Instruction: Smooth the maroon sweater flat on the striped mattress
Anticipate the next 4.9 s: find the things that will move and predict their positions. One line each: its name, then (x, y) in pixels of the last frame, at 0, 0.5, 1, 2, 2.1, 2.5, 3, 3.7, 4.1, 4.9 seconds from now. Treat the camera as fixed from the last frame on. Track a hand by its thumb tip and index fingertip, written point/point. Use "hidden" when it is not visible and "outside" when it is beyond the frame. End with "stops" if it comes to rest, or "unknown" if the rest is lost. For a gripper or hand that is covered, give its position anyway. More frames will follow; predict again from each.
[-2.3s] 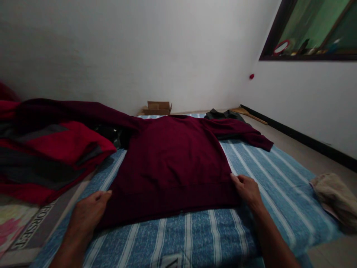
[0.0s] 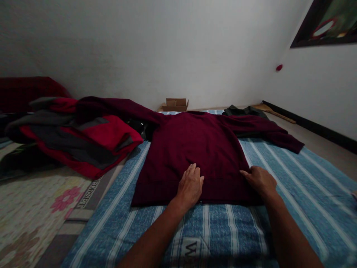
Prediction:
left hand: (202, 177)/(201, 171) (208, 184)/(199, 170) (208, 184)/(203, 168) (210, 185)/(203, 172) (211, 185)/(205, 173) (212, 185)/(206, 174) (201, 181)/(203, 171) (145, 194)/(136, 186) unknown
right hand: (242, 170)/(250, 176) (250, 169)/(254, 171) (247, 168)/(249, 170) (255, 169)/(256, 171) (261, 170)/(262, 172) (221, 176)/(222, 166) (220, 180)/(225, 168) (242, 214)/(234, 208) (194, 243)/(185, 232) (189, 241)/(185, 228)

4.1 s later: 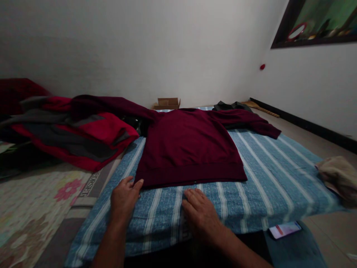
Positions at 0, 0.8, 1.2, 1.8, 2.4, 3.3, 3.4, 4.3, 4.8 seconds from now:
right hand: (189, 211)/(181, 205) (184, 211)/(181, 202) (180, 210)/(183, 197) (182, 204)/(184, 195) (238, 178)/(238, 169) (253, 174)/(248, 164) (255, 173)/(250, 165) (250, 176)/(248, 168) (247, 177)/(245, 169)

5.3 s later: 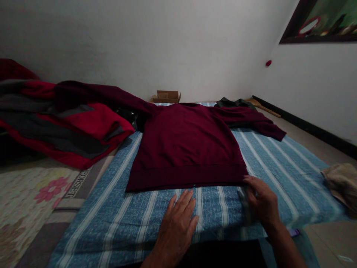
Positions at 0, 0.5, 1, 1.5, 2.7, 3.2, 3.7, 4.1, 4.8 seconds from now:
left hand: (193, 215)/(197, 201) (194, 222)/(198, 207) (177, 183)/(177, 172) (178, 178)/(174, 164) (177, 179)/(174, 167) (177, 180)/(174, 167) (177, 179)/(175, 167) (188, 159)/(188, 153) (208, 154)/(201, 145)
right hand: (250, 188)/(241, 181) (228, 192)/(233, 181) (228, 186)/(229, 178) (216, 168)/(224, 158) (215, 170)/(221, 160) (216, 170)/(221, 160) (216, 169)/(222, 158) (216, 167)/(223, 157) unknown

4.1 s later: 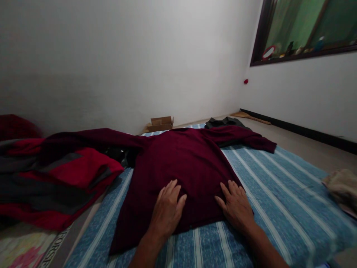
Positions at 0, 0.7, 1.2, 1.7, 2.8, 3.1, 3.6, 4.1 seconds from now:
maroon sweater: (178, 172) (178, 172) (178, 172) (178, 172) (178, 172) (178, 172) (177, 166) (175, 165)
left hand: (183, 196)/(182, 187) (205, 184)/(197, 173) unknown

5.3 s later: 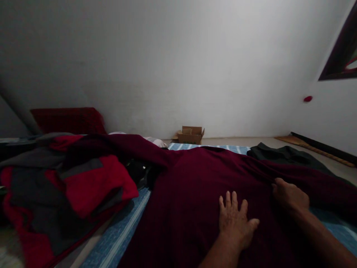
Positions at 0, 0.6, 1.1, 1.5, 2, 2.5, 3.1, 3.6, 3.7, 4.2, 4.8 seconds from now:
maroon sweater: (215, 205) (216, 208) (216, 207) (215, 205) (215, 205) (215, 205) (215, 205) (215, 205) (215, 205) (214, 198) (213, 193)
right hand: (274, 185)/(275, 190) (274, 192)/(273, 197) unknown

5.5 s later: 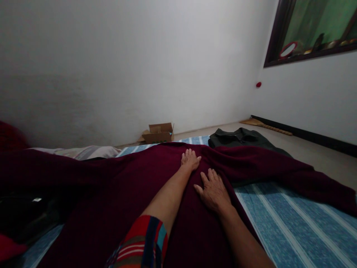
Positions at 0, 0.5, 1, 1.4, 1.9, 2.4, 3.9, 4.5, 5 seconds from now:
maroon sweater: (161, 205) (161, 206) (161, 205) (161, 204) (161, 204) (162, 212) outside outside outside
left hand: (200, 156)/(195, 152) (202, 154)/(196, 152) (203, 155)/(199, 152) (205, 154)/(203, 152) (206, 155)/(202, 154) (207, 163)/(204, 158) (231, 236)/(226, 211) (245, 256)/(231, 217) outside/(240, 234)
right hand: (195, 185)/(202, 173) (195, 185)/(202, 173) (195, 185)/(202, 172) (196, 185)/(203, 172) (195, 185)/(202, 173) (197, 186)/(204, 173) (261, 250)/(265, 231) (269, 254)/(267, 249) (267, 261)/(269, 253)

